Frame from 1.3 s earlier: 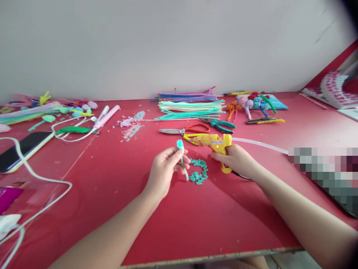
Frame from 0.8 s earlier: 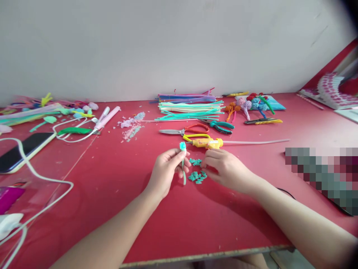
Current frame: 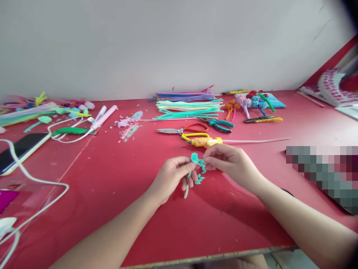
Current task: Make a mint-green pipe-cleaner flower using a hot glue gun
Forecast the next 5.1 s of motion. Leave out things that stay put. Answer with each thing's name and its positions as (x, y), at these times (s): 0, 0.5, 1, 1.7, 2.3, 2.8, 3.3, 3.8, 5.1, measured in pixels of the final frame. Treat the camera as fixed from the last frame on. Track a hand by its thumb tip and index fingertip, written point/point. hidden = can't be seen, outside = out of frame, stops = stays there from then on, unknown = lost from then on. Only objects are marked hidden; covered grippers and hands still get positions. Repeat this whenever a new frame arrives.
mint-green pipe-cleaner flower with stem: (194, 160) (198, 163) (198, 164) (199, 166) (199, 167) (200, 171) (201, 174) (202, 176) (196, 170)
left hand: (196, 162)/(196, 171) (201, 168)/(200, 177) (201, 170)/(199, 180) (202, 172)/(199, 183) (199, 173)/(200, 179) (198, 175)/(204, 176) (199, 179)/(207, 174) (196, 180)/(207, 174) (194, 174)/(204, 171)
right hand: (207, 161)/(207, 162) (204, 162)/(204, 164) (207, 162)/(205, 164) (210, 171)/(205, 169) (210, 170)/(207, 169) (215, 175)/(212, 175) (213, 182)/(210, 183) (214, 183)/(211, 185) (212, 153)/(224, 157)

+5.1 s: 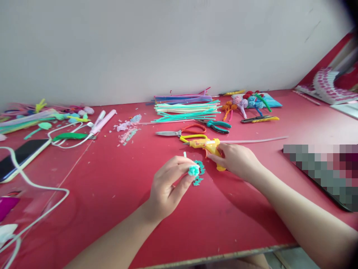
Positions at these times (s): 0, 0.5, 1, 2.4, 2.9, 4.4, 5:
yellow hot glue gun: (208, 144) (215, 130) (223, 134) (218, 150) (218, 150) (204, 145) (207, 144)
mint-green pipe-cleaner flower with stem: (193, 171) (177, 151) (178, 150) (177, 151) (177, 151) (178, 150) (181, 150)
left hand: (191, 176)/(201, 172) (174, 154)/(184, 162) (180, 153)/(187, 160) stops
right hand: (211, 154)/(222, 157) (217, 144)/(215, 146) (219, 152)/(217, 153) (211, 157)/(221, 169) (211, 157)/(222, 169) (210, 157)/(212, 159) (204, 178)/(203, 182)

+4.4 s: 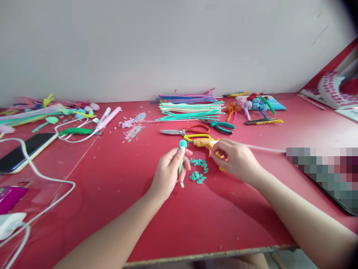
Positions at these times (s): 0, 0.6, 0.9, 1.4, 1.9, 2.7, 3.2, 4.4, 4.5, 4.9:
mint-green pipe-cleaner flower with stem: (183, 148) (185, 148) (189, 151) (197, 156) (201, 160) (202, 161) (201, 160) (202, 165) stops
left hand: (184, 150)/(191, 155) (187, 150)/(193, 157) (190, 153)/(196, 160) (198, 159)/(198, 172) (201, 165)/(201, 177) (201, 165)/(202, 178) (201, 164)/(203, 175) (201, 171)/(203, 180) (201, 171)/(203, 180) (203, 174)/(203, 181)
right hand: (213, 156)/(215, 158) (207, 177)/(206, 180) (212, 169)/(201, 165) (209, 158)/(209, 159) (209, 158)/(209, 161) (212, 162)/(206, 161) (223, 150)/(224, 156) (213, 173)/(209, 170) stops

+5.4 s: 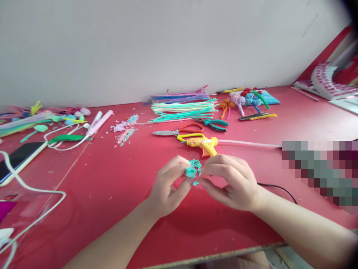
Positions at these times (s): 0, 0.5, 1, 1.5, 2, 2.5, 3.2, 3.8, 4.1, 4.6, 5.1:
mint-green pipe-cleaner flower with stem: (190, 172) (193, 180) (187, 176) (191, 178) (191, 181) (192, 182) (192, 180) (193, 177) (193, 172) (194, 175) (193, 175)
left hand: (193, 177)/(196, 181) (193, 186)/(207, 177) (188, 180)/(200, 170) (194, 184)/(199, 162) (193, 185)/(201, 174) (191, 185)/(202, 176) (193, 184)/(203, 176) (193, 182)/(196, 171) (188, 177)/(193, 175) (190, 177)/(198, 175) (189, 176)/(197, 176)
right hand: (203, 180)/(201, 177) (202, 187)/(193, 176) (197, 174)/(195, 176) (196, 175)/(190, 178) (197, 176)/(191, 178) (197, 178)/(190, 181) (197, 178)/(192, 180) (196, 174)/(191, 176) (200, 178)/(195, 172) (204, 178)/(200, 178) (203, 179)/(199, 179)

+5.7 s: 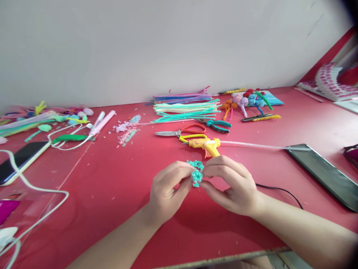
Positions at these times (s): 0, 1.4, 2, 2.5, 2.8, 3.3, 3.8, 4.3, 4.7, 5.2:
yellow hot glue gun: (206, 144) (206, 144) (206, 144) (206, 144) (206, 144) (206, 144) (206, 144) (207, 145) (217, 125) (217, 139)
mint-green pipe-cleaner flower with stem: (196, 176) (201, 179) (200, 179) (200, 180) (201, 181) (201, 181) (196, 175) (181, 154) (176, 151) (176, 151)
left hand: (193, 178)/(200, 177) (196, 181)/(203, 182) (198, 182)/(204, 183) (199, 182)/(204, 183) (198, 183)/(204, 184) (199, 183)/(203, 186) (196, 179)/(199, 179) (184, 159)/(184, 162) (179, 154)/(184, 156) (180, 154)/(181, 158)
right hand: (205, 182)/(202, 181) (203, 186)/(200, 176) (202, 186)/(199, 174) (201, 187)/(199, 176) (202, 186)/(202, 180) (202, 186)/(200, 180) (206, 173)/(212, 162) (210, 155)/(223, 158) (220, 139)/(222, 141) (213, 151)/(210, 157)

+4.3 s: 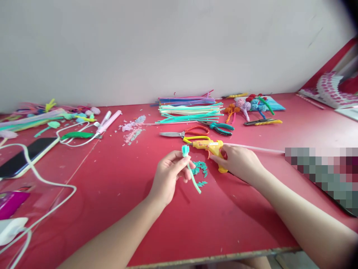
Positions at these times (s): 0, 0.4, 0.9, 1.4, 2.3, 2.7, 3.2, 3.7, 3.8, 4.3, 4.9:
yellow hot glue gun: (210, 146) (221, 128) (221, 140) (219, 154) (219, 154) (219, 154) (218, 154) (218, 154) (218, 154) (218, 155) (220, 151)
mint-green pipe-cleaner flower with stem: (186, 154) (181, 151) (181, 151) (179, 149) (181, 150) (181, 150) (181, 150) (181, 150) (181, 150) (181, 150) (178, 149)
left hand: (189, 158)/(189, 161) (185, 153)/(189, 155) (185, 154)/(186, 158) (182, 153)/(183, 156) (184, 153)/(186, 157) (184, 153)/(185, 156) (184, 153)/(185, 157) (184, 153)/(185, 157) (185, 154)/(186, 157) (184, 153)/(185, 157) (182, 152)/(183, 155)
right hand: (213, 156)/(225, 159) (224, 140)/(225, 143) (217, 152)/(213, 158) (212, 162)/(201, 157) (213, 161)/(216, 173) (213, 161)/(214, 171) (213, 161)/(211, 169) (214, 160)/(212, 170) (213, 161)/(213, 171) (212, 161)/(213, 171) (213, 156)/(213, 164)

